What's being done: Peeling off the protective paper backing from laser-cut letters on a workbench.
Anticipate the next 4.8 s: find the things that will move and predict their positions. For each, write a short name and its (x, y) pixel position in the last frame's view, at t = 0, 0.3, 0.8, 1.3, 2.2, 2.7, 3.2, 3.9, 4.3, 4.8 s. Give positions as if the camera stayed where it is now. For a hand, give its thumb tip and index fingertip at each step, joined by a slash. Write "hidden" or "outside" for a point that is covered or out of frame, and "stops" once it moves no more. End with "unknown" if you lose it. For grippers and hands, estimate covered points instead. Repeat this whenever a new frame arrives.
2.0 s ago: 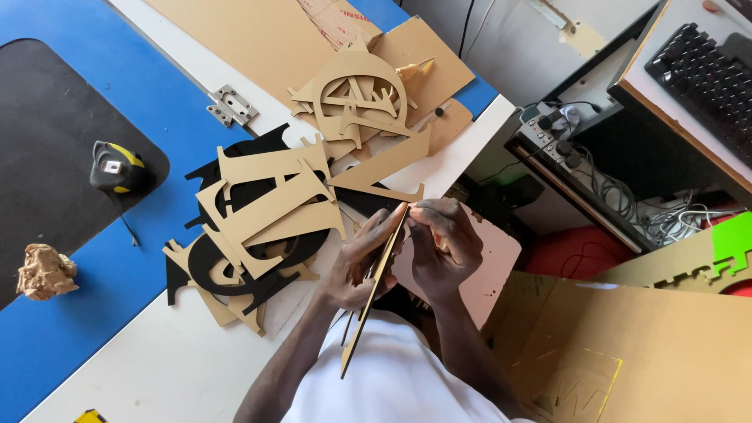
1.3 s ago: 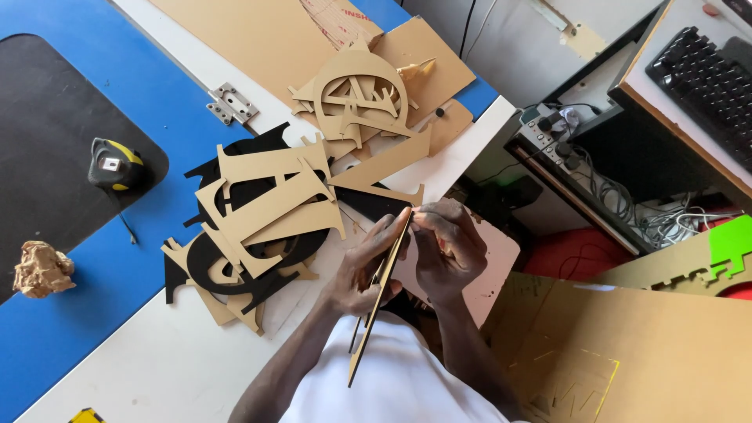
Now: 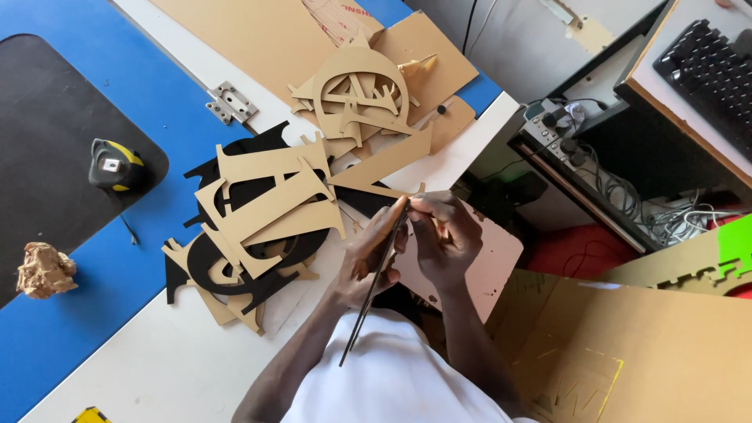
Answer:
black acrylic letter E: (374, 282) (378, 278) (347, 245) (346, 235) (329, 221) (287, 225) (280, 224) (268, 226) (261, 226) (287, 236)
peeled brown backing paper: hidden (437, 227) (406, 218) (390, 206) (339, 209) (338, 230) (389, 218) (353, 237) (350, 252) (413, 238)
left hand: (397, 275)/(401, 199) (395, 272)/(399, 198) (368, 237)/(371, 178) (348, 229)/(364, 169) (314, 194)/(336, 163) (252, 177)/(286, 146) (235, 179)/(273, 147) (222, 187)/(258, 154) (216, 175)/(254, 145) (259, 197)/(287, 175)
right hand: (414, 204)/(415, 206) (419, 204)/(418, 207) (384, 208)/(385, 192) (378, 200)/(376, 198) (365, 217)/(365, 221) (373, 224)/(375, 227) (440, 196)/(450, 198) (351, 248)/(343, 217) (372, 236)/(368, 235) (430, 201)/(403, 228)

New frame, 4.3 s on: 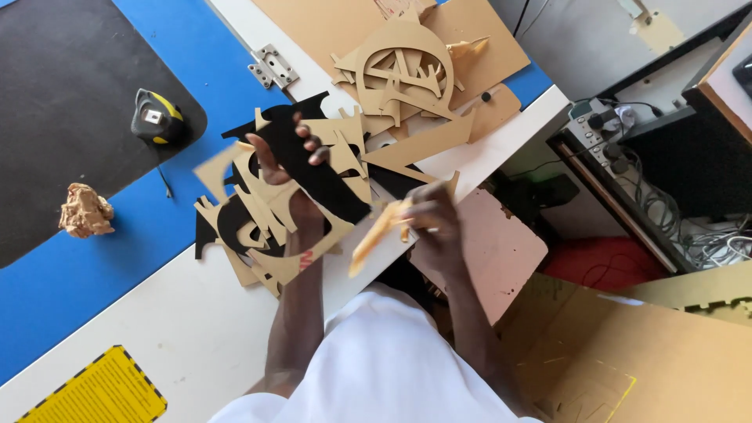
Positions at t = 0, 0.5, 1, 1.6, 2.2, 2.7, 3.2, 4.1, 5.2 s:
black acrylic letter E: (294, 194) (319, 207) (350, 209) (363, 198) (363, 193) (361, 189) (364, 189) (357, 188) (352, 193)
peeled brown backing paper: (382, 231) (446, 226) (361, 247) (379, 250) (379, 254) (378, 259) (383, 265) (377, 271) (381, 277)
left hand: (256, 137)/(297, 111) (297, 165)/(327, 145) (348, 172)/(358, 167) (364, 192)/(368, 143) (364, 189)/(361, 140) (361, 183)/(352, 145) (362, 185)/(362, 154) (365, 188)/(348, 151) (363, 200)/(344, 168)
right hand: (406, 218)/(402, 217) (469, 191)/(436, 215) (345, 208)/(347, 197) (370, 213)/(372, 210) (370, 213)/(376, 198) (367, 212)/(372, 201) (372, 215)/(376, 213) (363, 226)/(367, 214) (367, 223)/(367, 221)

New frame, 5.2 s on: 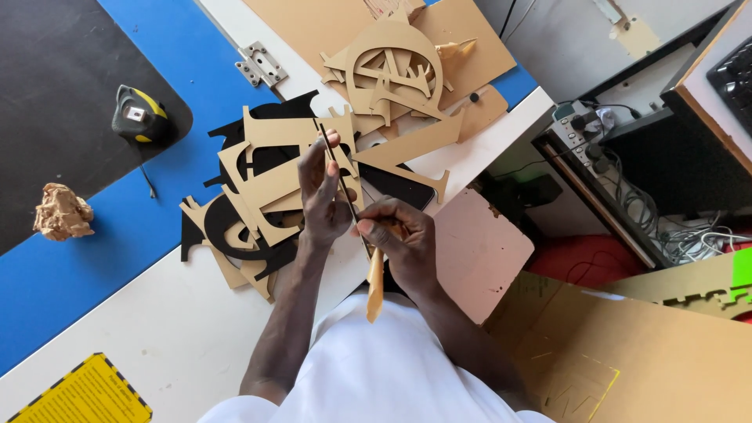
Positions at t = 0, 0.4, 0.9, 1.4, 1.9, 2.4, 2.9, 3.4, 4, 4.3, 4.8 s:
black acrylic letter E: (345, 192) (338, 192) (341, 192) (345, 192) (348, 190) (340, 189) (325, 192) (320, 197) (332, 209) (335, 210) (339, 207)
peeled brown backing paper: (376, 276) (370, 273) (365, 271) (371, 275) (358, 271) (348, 262) (365, 281) (363, 265) (367, 273) (373, 266) (368, 270)
left hand: (356, 199)/(337, 166) (341, 191)/(314, 152) (352, 196)/(324, 155) (352, 191)/(331, 153) (339, 179)/(319, 140) (329, 176)/(317, 137) (295, 162)/(289, 128) (294, 170)/(291, 125) (321, 196)/(322, 142) (324, 197)/(323, 139) (334, 192)/(332, 135)
right hand: (361, 222)/(361, 220) (365, 219)/(365, 224) (353, 219)/(354, 216) (364, 221)/(361, 222) (349, 225)/(344, 220) (353, 226)/(338, 222) (344, 244)/(333, 238) (350, 216)/(345, 206) (359, 224)/(352, 219) (361, 225)/(361, 211) (366, 217)/(364, 218)

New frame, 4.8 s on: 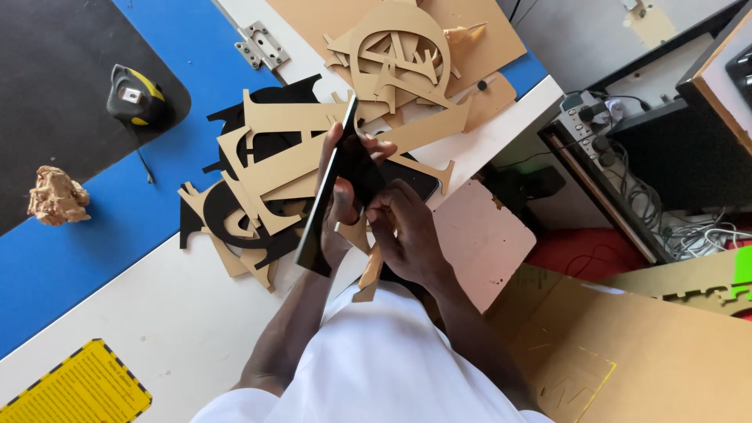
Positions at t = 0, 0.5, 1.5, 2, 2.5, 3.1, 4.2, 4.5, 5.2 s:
black acrylic letter E: (343, 200) (337, 198) (337, 198) (337, 197) (346, 196) (294, 194) (333, 175) (359, 195) (295, 178)
peeled brown backing paper: (372, 264) (368, 257) (369, 265) (372, 275) (379, 273) (401, 264) (395, 248) (391, 266) (409, 276)
left hand: (339, 185)/(336, 124) (326, 175)/(328, 120) (329, 172)/(330, 124) (328, 169)/(329, 124) (339, 161)/(338, 121) (270, 147)/(279, 106) (327, 160)/(351, 133) (358, 159)/(382, 134) (298, 153)/(334, 139)
right hand: (371, 210)/(369, 211) (356, 228)/(359, 209) (366, 217)/(354, 206) (358, 223)/(346, 214) (366, 224)/(357, 221) (383, 233)/(396, 212) (405, 207)/(407, 209) (394, 215)/(396, 214) (391, 228)/(389, 236)

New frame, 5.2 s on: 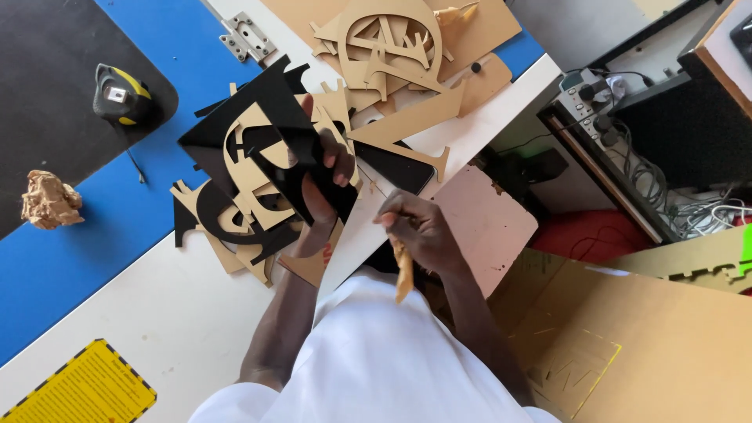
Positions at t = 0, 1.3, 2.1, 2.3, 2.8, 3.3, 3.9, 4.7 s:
black acrylic letter E: (282, 170) (291, 171) (307, 171) (294, 173) (299, 194) (295, 193) (296, 185) (277, 188)
peeled brown backing paper: (403, 266) (381, 262) (394, 276) (392, 276) (374, 275) (377, 272) (381, 269) (368, 277)
left hand: (284, 144)/(319, 128) (305, 153)/(321, 85) (296, 152)/(306, 96) (278, 163)/(288, 93) (287, 181)/(289, 103) (285, 185)/(290, 108) (286, 170)/(294, 101) (261, 175)/(274, 105)
right hand: (383, 217)/(381, 225) (365, 215)/(356, 212) (368, 231)/(363, 231) (366, 236)/(361, 225) (357, 228)/(351, 221) (364, 229)/(360, 225) (363, 230)/(354, 222) (361, 237)/(355, 235)

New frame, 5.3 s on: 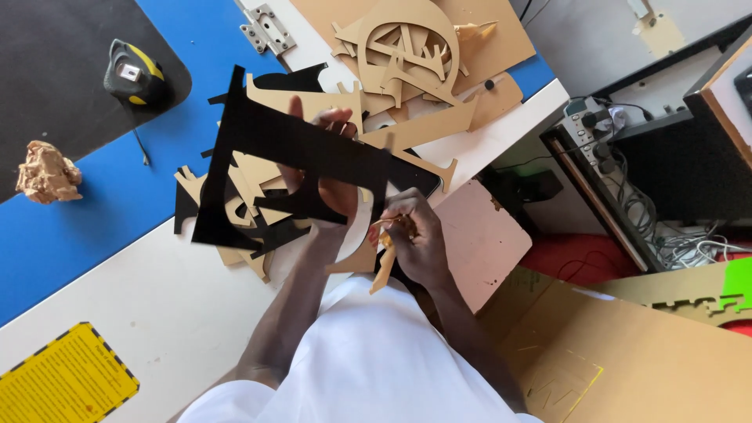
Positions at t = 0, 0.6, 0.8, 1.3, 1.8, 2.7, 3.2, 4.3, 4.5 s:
black acrylic letter E: (300, 176) (327, 160) (325, 164) (337, 196) (294, 159) (313, 186) (324, 180) (341, 204) (341, 217)
peeled brown backing paper: (384, 258) (395, 250) (400, 257) (390, 266) (413, 273) (399, 215) (416, 214) (435, 211) (432, 213)
left hand: (273, 157)/(293, 101) (405, 168)/(404, 142) (398, 159)/(394, 130) (375, 149)/(362, 113) (337, 132)/(294, 97) (393, 184)/(374, 133) (402, 180)/(390, 135) (416, 194)/(403, 148) (411, 201)/(399, 154)
right hand: (387, 218)/(383, 219) (395, 215)/(391, 218) (400, 215)/(398, 217) (403, 220)/(401, 218) (414, 228)/(410, 229) (404, 172)/(403, 164) (415, 175)/(412, 170) (427, 177)/(426, 175) (422, 179)/(425, 177)

